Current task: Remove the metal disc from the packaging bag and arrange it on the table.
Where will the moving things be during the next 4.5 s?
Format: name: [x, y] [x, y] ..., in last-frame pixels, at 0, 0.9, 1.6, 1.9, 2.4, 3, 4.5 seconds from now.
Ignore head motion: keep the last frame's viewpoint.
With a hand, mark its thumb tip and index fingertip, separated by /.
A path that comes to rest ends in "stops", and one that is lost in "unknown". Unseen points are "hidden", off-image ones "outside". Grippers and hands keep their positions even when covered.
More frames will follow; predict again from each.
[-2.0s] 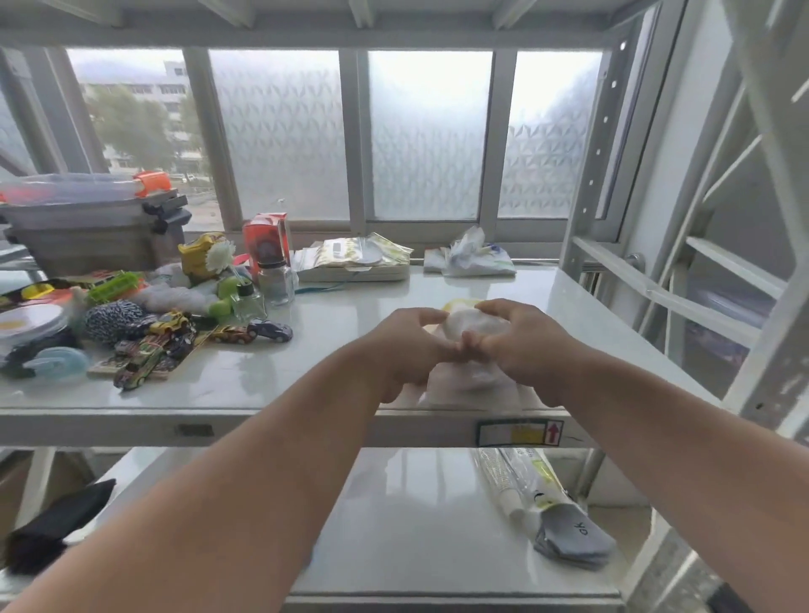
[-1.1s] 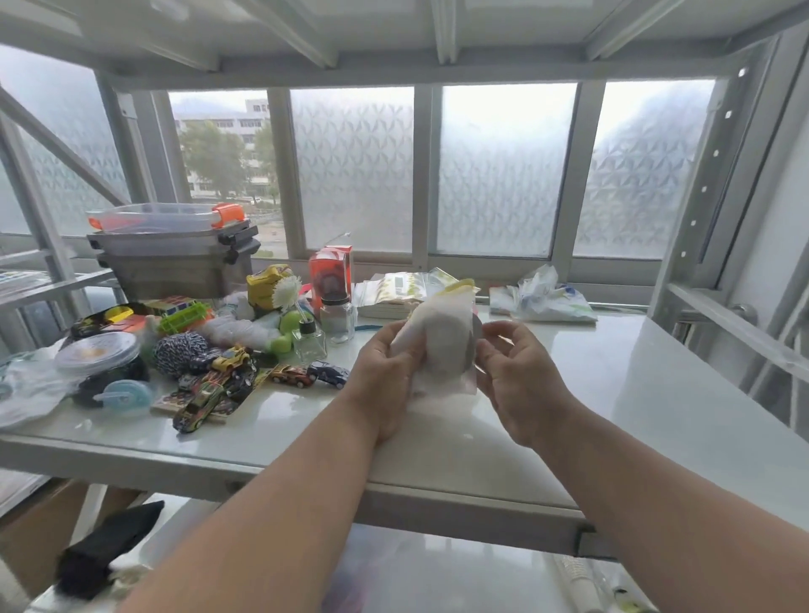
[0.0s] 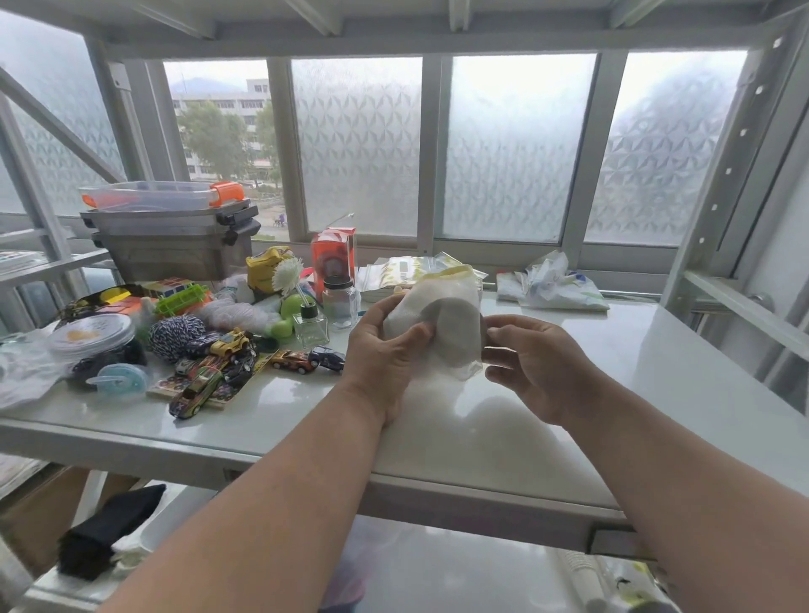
small metal disc: [453, 331] [486, 326] [508, 348] [512, 349] [519, 350] stops
medium metal disc: hidden hidden [482, 337] [488, 340] [517, 373] hidden hidden
small translucent bag with yellow zipper: [437, 326] [433, 324] [448, 338] [452, 335] [431, 336] [432, 355] [419, 341]
left hand: [434, 327]/[414, 299] [431, 328]/[421, 308] [429, 343]/[426, 315] [439, 339]/[433, 315] [414, 343]/[408, 317] [416, 341]/[402, 301] [410, 338]/[399, 326]
right hand: [486, 337]/[474, 329] [503, 331]/[493, 333] [535, 339]/[524, 340] [485, 324]/[490, 344] [535, 367]/[543, 372] [462, 369]/[464, 362] [483, 368]/[468, 339]

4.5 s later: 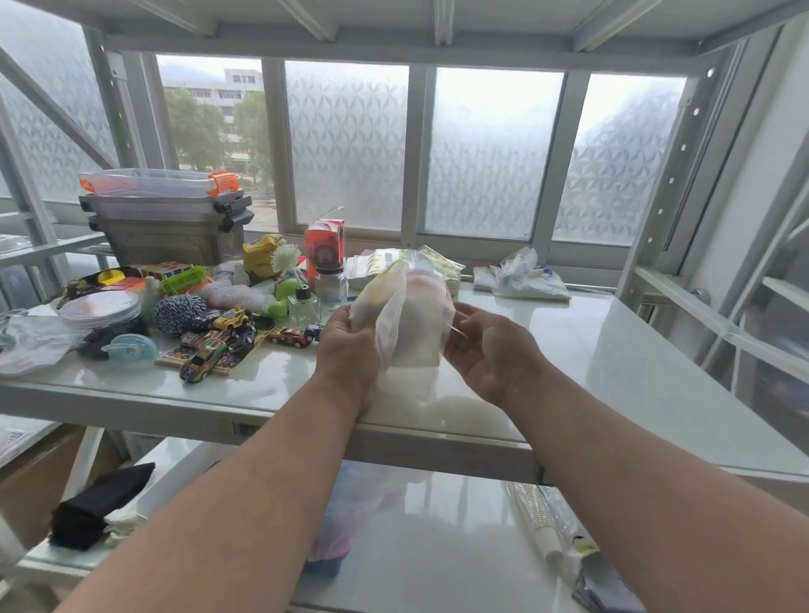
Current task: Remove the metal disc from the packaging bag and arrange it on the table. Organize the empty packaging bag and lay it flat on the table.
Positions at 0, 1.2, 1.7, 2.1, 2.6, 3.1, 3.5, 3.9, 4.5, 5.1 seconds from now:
large metal disc: hidden hidden [461, 322] [503, 395] [509, 404] stops
small translucent bag with yellow zipper: [404, 316] [446, 332] [408, 319] [402, 324] [468, 304] [504, 288] [506, 286] [515, 293] [556, 334] [564, 334]
translucent bag with pink zipper: hidden hidden hidden hidden hidden hidden hidden hidden [488, 289] [524, 297]
left hand: [396, 315]/[386, 305] [459, 349]/[423, 323] [403, 344]/[402, 324] [399, 341]/[400, 318] [464, 310]/[466, 277] [507, 288]/[517, 286] [509, 305]/[523, 291] [507, 302]/[510, 281] [487, 280]/[487, 272] [501, 277]/[509, 283]
right hand: [458, 340]/[446, 317] [483, 327]/[506, 267] [474, 313]/[534, 254] [518, 386]/[552, 329] [530, 313]/[530, 319] [519, 283]/[509, 309] [539, 271]/[523, 295] [551, 285]/[535, 283] [586, 323]/[591, 327] [535, 298]/[544, 277]

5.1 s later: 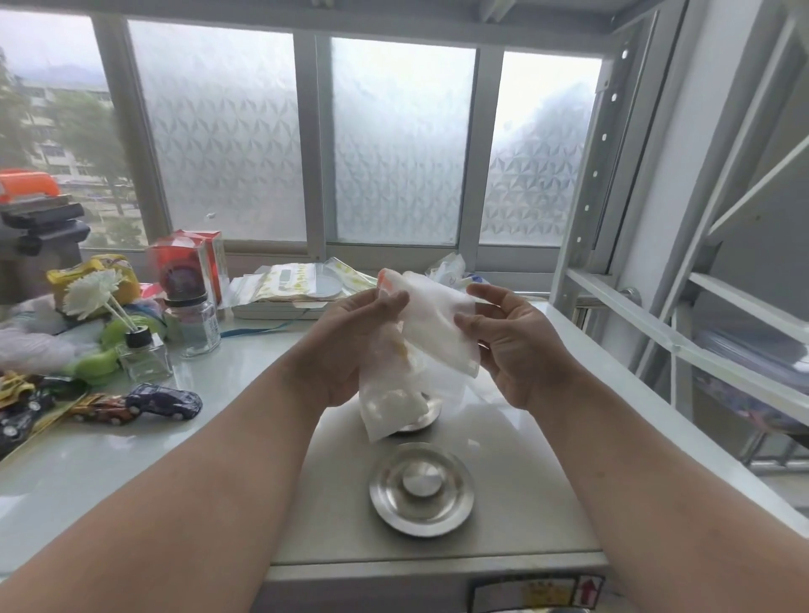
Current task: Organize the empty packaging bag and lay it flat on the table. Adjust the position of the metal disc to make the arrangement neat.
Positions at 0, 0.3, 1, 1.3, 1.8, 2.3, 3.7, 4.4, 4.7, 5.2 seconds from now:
small metal disc: [398, 374] [398, 374] [398, 374] [398, 374] [398, 374] [398, 374] [398, 374] [362, 348] stops
medium metal disc: [417, 415] [417, 415] [417, 415] [417, 415] [417, 415] [417, 415] [417, 415] [417, 415] [417, 415] [377, 408]
translucent bag with pink zipper: [440, 322] [481, 306] [552, 348] stops
translucent bag with orange zipper: [402, 341] [416, 330] [424, 338] [426, 339] [498, 365] [562, 459] [521, 462] stops
translucent bag with yellow zipper: [389, 398] [378, 389] [371, 394] [374, 396] [409, 419] [467, 390] [647, 425] stops
left hand: [408, 298]/[420, 306] [414, 305]/[402, 286] [426, 317]/[418, 286] [430, 322]/[424, 284] [460, 335]/[460, 309] [488, 360]/[469, 304] [387, 378]/[380, 345] [349, 353]/[355, 341] [355, 346]/[355, 332] [346, 399]/[336, 399]
right hand: [455, 321]/[465, 293] [503, 318]/[512, 284] [543, 364]/[538, 360] [537, 319]/[531, 336] [530, 345]/[537, 322] [554, 391]/[561, 386] [417, 357]/[421, 340] [380, 354]/[384, 349] [385, 346]/[391, 338] [389, 390]/[398, 388]

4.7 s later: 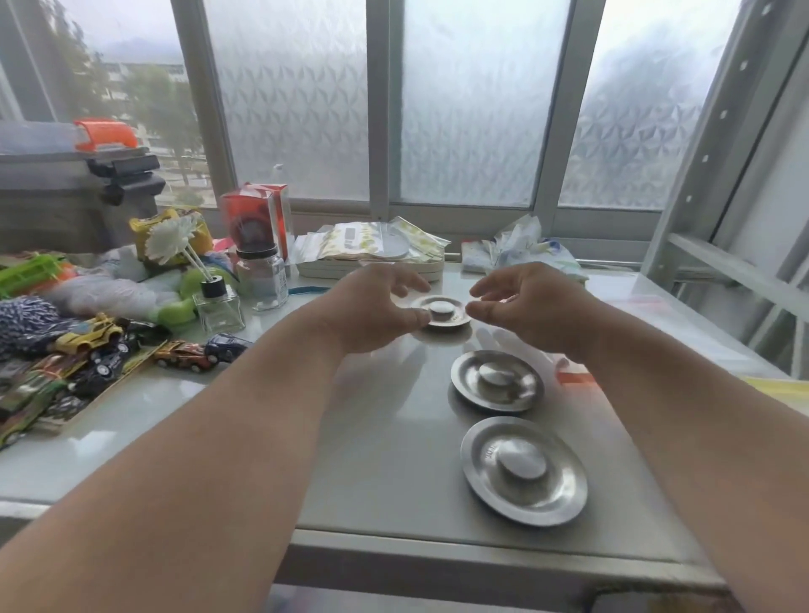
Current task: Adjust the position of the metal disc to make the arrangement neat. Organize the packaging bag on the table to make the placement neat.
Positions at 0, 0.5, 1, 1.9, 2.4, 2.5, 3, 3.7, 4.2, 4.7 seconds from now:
medium metal disc: [497, 380] [456, 376] [443, 357] stops
large metal disc: [523, 469] [523, 469] [523, 469] [467, 450] [447, 443] stops
small translucent bag with yellow zipper: [582, 325] [582, 325] [582, 325] [582, 325] [582, 325] [582, 325] [582, 325] [565, 329] [558, 329] [558, 329]
translucent bag with pink zipper: [657, 319] [657, 319] [657, 319] [657, 319] [657, 319] [657, 319] [657, 319] [658, 331] [654, 328] [641, 325]
left hand: [430, 308]/[429, 293] [422, 364]/[410, 364] [411, 345]/[402, 349] [414, 449]/[401, 440] [388, 446]/[381, 433] [396, 437]/[384, 433] [397, 269]/[405, 284] [555, 351]/[556, 339] [540, 360]/[545, 338] [543, 362]/[544, 351]
right hand: [464, 309]/[469, 302] [470, 357]/[480, 356] [464, 341]/[474, 342] [486, 443]/[505, 438] [477, 443]/[495, 444] [478, 443]/[499, 446] [566, 351]/[558, 332] [683, 336]/[687, 330] [658, 370]/[658, 351] [651, 357]/[655, 353]

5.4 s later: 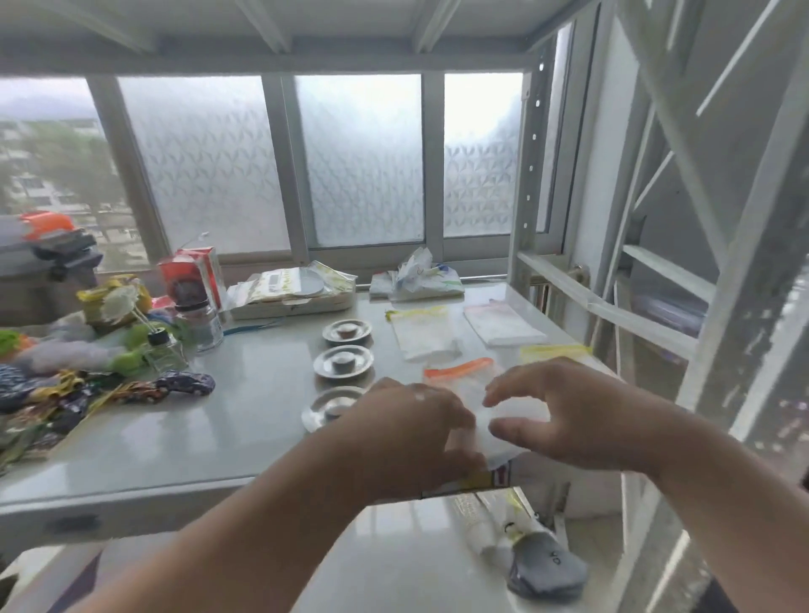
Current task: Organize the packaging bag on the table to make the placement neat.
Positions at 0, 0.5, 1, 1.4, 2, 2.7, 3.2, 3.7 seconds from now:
translucent bag with orange zipper: [478, 404] [477, 410] [459, 415] [541, 410] stops
translucent bag with yellow zipper: [562, 359] [562, 359] [562, 359] [562, 359] [560, 376] [549, 378] [544, 386] [545, 384]
left hand: [485, 459]/[470, 427] [470, 444]/[430, 456] [439, 437]/[427, 436] [495, 404]/[490, 381] [563, 420]/[547, 401] [552, 414]/[541, 420] [542, 400]/[520, 412] [538, 412]/[531, 405]
right hand: [490, 430]/[482, 404] [500, 459]/[488, 434] [471, 434]/[468, 425] [579, 388]/[573, 355] [571, 409]/[560, 398] [581, 408]/[543, 405] [581, 410]/[553, 396] [582, 406]/[560, 390]

